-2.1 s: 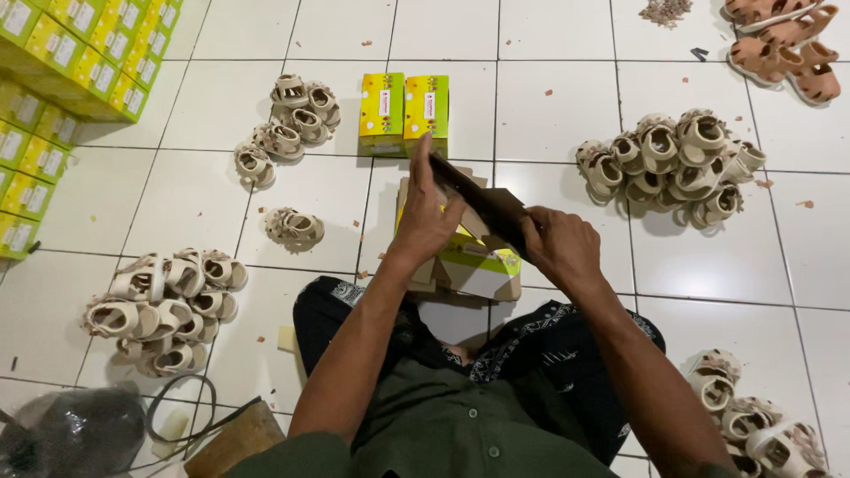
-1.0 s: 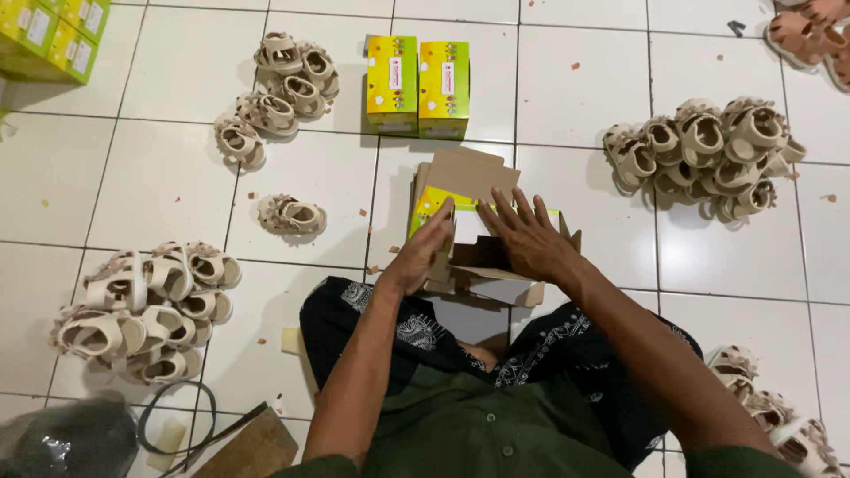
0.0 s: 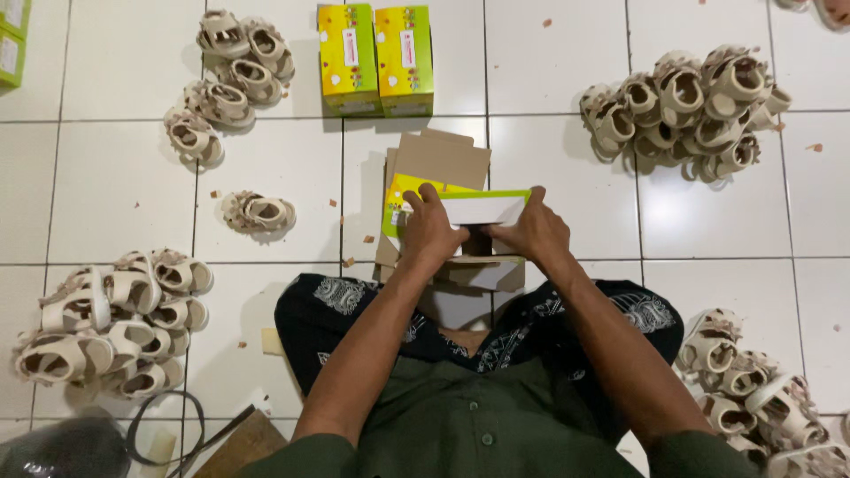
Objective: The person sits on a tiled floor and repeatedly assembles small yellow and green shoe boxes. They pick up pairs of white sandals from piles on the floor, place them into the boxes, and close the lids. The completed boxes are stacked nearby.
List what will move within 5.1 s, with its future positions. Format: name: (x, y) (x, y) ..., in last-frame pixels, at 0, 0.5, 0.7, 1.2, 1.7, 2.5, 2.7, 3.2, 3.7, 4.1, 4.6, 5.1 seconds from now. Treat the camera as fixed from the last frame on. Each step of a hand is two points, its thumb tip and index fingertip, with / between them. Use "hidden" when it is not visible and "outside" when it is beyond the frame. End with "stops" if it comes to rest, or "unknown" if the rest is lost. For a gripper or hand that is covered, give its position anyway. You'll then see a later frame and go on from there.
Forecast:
yellow and green shoe box: (481, 226) (482, 227) (480, 231) (478, 233) (481, 228) (487, 202) (520, 228) (519, 235) (553, 244) (553, 258) (489, 197) (454, 193)
left hand: (465, 234)/(427, 193) (469, 222)/(416, 178) (465, 235)/(422, 199) (467, 235)/(421, 198) (461, 271)/(461, 199) (463, 242)/(420, 175) (481, 266)/(454, 201) (490, 280)/(454, 221) (524, 314)/(468, 222) (530, 295)/(484, 214) (478, 260)/(439, 214) (402, 258)/(401, 243)
right hand: (484, 235)/(535, 200) (501, 230)/(530, 208) (494, 234)/(524, 210) (497, 234)/(526, 213) (500, 233)/(521, 214) (544, 236)/(513, 232) (559, 247)/(509, 230) (526, 255)/(505, 243) (607, 251)/(554, 228) (593, 269)/(563, 236) (518, 219)/(518, 199) (496, 229)/(490, 203)

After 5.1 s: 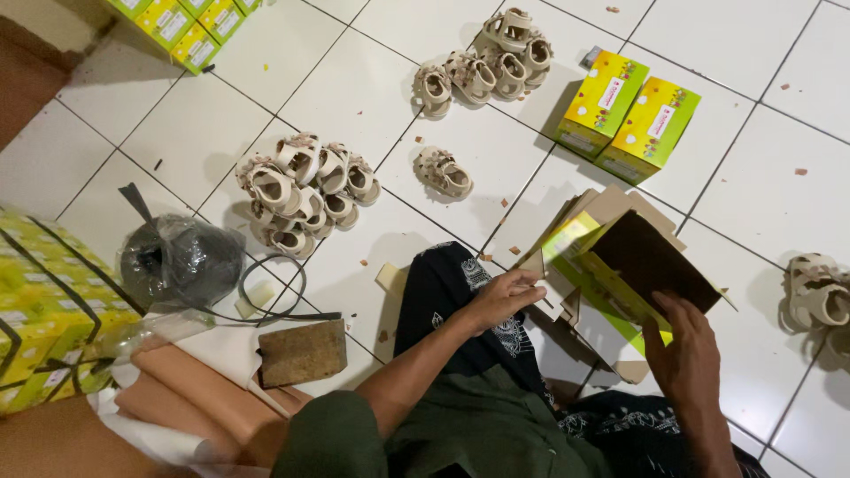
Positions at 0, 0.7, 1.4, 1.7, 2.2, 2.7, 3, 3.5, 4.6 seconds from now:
yellow and green shoe box: (640, 270) (651, 273) (651, 273) (651, 273) (651, 273) (651, 273) (651, 273) (648, 275) (662, 266)
white sandal: (444, 173) (444, 173) (444, 173) (435, 173) (486, 210) (507, 313) (514, 334) (483, 311) (483, 311)
white sandal: (470, 76) (470, 76) (466, 139) (469, 156) (531, 220) (571, 321) (605, 363) (660, 264) (649, 263)
left hand: (543, 291)/(539, 277) (488, 182)/(483, 174) (474, 156)/(474, 147) (463, 206)/(470, 174) (489, 253)/(496, 245) (496, 292)/(515, 293) (513, 350)/(506, 305) (594, 290)/(613, 268) (596, 303)/(617, 275)
right hand: (648, 323)/(658, 298) (595, 333)/(603, 315) (595, 333)/(602, 322) (595, 328)/(603, 315) (580, 271)/(545, 261) (595, 323)/(555, 304) (614, 370)/(601, 352) (650, 286)/(680, 252) (652, 280)/(663, 248)

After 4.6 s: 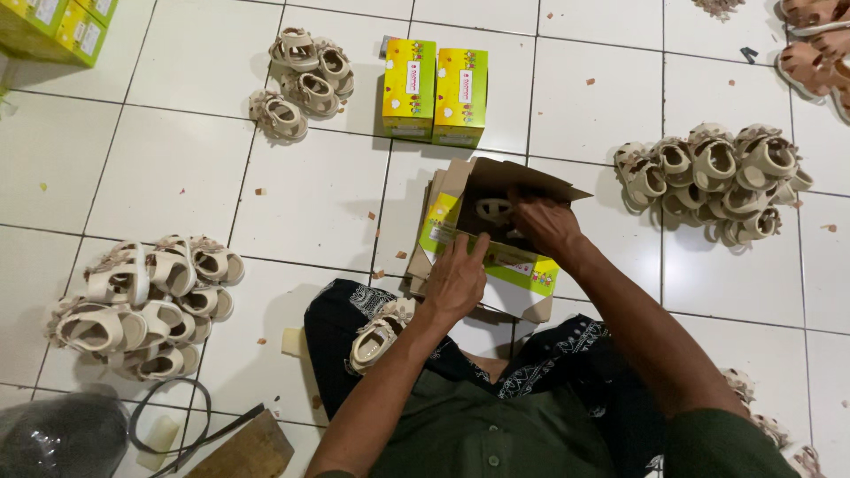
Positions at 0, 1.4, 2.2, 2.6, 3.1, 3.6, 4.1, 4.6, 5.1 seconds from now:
yellow and green shoe box: (511, 212) (514, 210) (513, 212) (512, 212) (513, 212) (511, 214) (510, 259) (500, 265) (505, 277)
white sandal: (380, 335) (445, 345) (509, 210) (500, 218) (499, 223) (522, 248) stops
left hand: (479, 267)/(485, 235) (431, 329)/(441, 328) (478, 228)/(443, 215) (481, 232)/(446, 221) (482, 228)/(447, 217) (489, 240)/(454, 234) (485, 237)/(494, 227) (474, 254)/(474, 229) (475, 273)/(486, 243)
right hand: (517, 222)/(513, 191) (473, 351)/(469, 326) (522, 240)/(527, 197) (511, 244)/(517, 205) (518, 244)/(513, 214) (559, 197)/(563, 184) (580, 254)/(592, 227) (524, 250)/(527, 237) (539, 268)/(531, 246)

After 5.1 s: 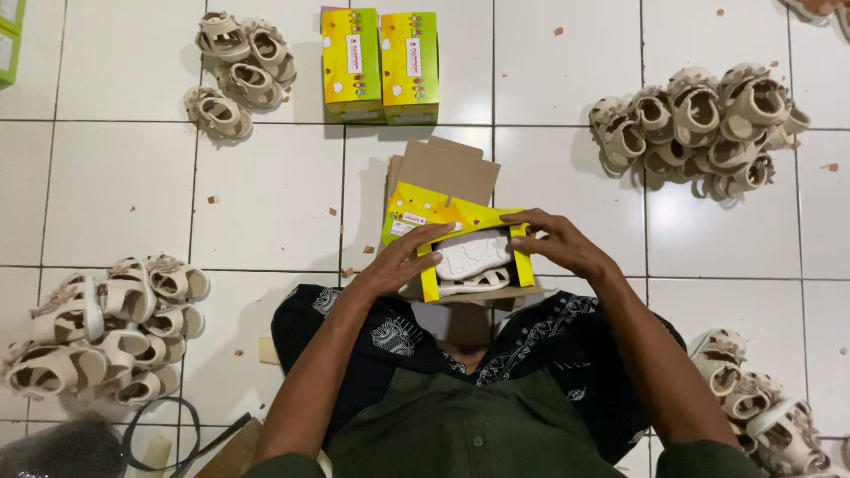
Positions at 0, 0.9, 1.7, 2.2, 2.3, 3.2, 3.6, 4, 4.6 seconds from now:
yellow and green shoe box: (475, 262) (476, 262) (480, 238) (480, 240) (479, 239) (464, 249) (508, 61) (480, 64) (466, 64)
left hand: (445, 259)/(454, 226) (438, 237)/(445, 231) (463, 224)/(462, 201) (461, 222)/(462, 215) (459, 218)/(460, 208) (400, 198)/(410, 196) (349, 240)/(346, 232) (412, 140)/(397, 117) (400, 269)/(374, 242)
right hand: (513, 246)/(505, 222) (514, 261)/(509, 243) (495, 223)/(501, 206) (502, 219)/(500, 218) (502, 219)/(500, 212) (494, 228)/(499, 227) (544, 86)/(534, 91) (496, 92)/(504, 88) (532, 248)/(555, 230)

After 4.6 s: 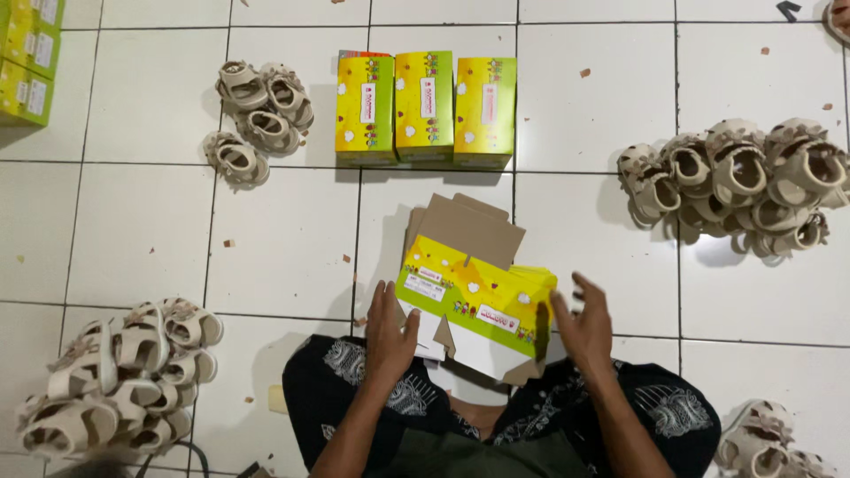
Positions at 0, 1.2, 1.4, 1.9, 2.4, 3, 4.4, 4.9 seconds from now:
yellow and green shoe box: (475, 295) (477, 315) (472, 306) (509, 331) (493, 306) stops
left hand: (414, 314)/(388, 285) (508, 343)/(437, 270) (460, 293)/(417, 215) (450, 315)/(435, 283) (445, 290)/(428, 256) (478, 295)/(448, 237) (475, 295)/(429, 243) (474, 310)/(437, 260)
right hand: (554, 296)/(578, 276) (507, 344)/(514, 330) (523, 321)/(513, 314) (543, 275)/(527, 266) (496, 295)/(473, 254) (504, 305)/(471, 259) (516, 303)/(546, 266) (510, 306)/(538, 275)

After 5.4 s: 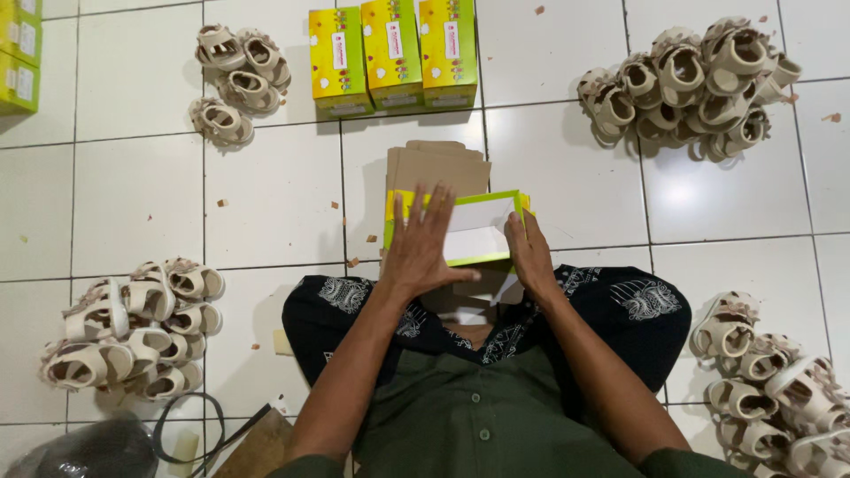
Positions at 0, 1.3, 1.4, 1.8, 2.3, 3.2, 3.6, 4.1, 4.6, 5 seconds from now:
yellow and green shoe box: (471, 230) (448, 191) stops
white sandal: (248, 90) (248, 90) (248, 90) (248, 90) (257, 96) (303, 250) (308, 252) (286, 272) (378, 294) (431, 282)
white sandal: (266, 60) (266, 60) (266, 60) (266, 60) (273, 64) (335, 211) (335, 211) (359, 211) (429, 269) (478, 265)
white sandal: (220, 49) (220, 49) (220, 49) (220, 49) (224, 59) (294, 214) stops
left hand: (473, 273)/(442, 188) (382, 245)/(375, 229) (369, 250)/(362, 236) (331, 181)/(316, 170) (263, 90)/(269, 83) (299, 275)/(300, 262) (285, 249)/(278, 243) (281, 275)/(272, 281) (365, 310)/(367, 273) (392, 282)/(412, 256)
right hand: (513, 215)/(511, 208) (475, 235)/(469, 204) (465, 251)/(460, 236) (453, 256)/(454, 241) (456, 248)/(461, 226) (455, 259)/(463, 241) (362, 236)/(376, 223) (371, 212)/(384, 202) (449, 272)/(447, 244) (506, 273)/(500, 238)

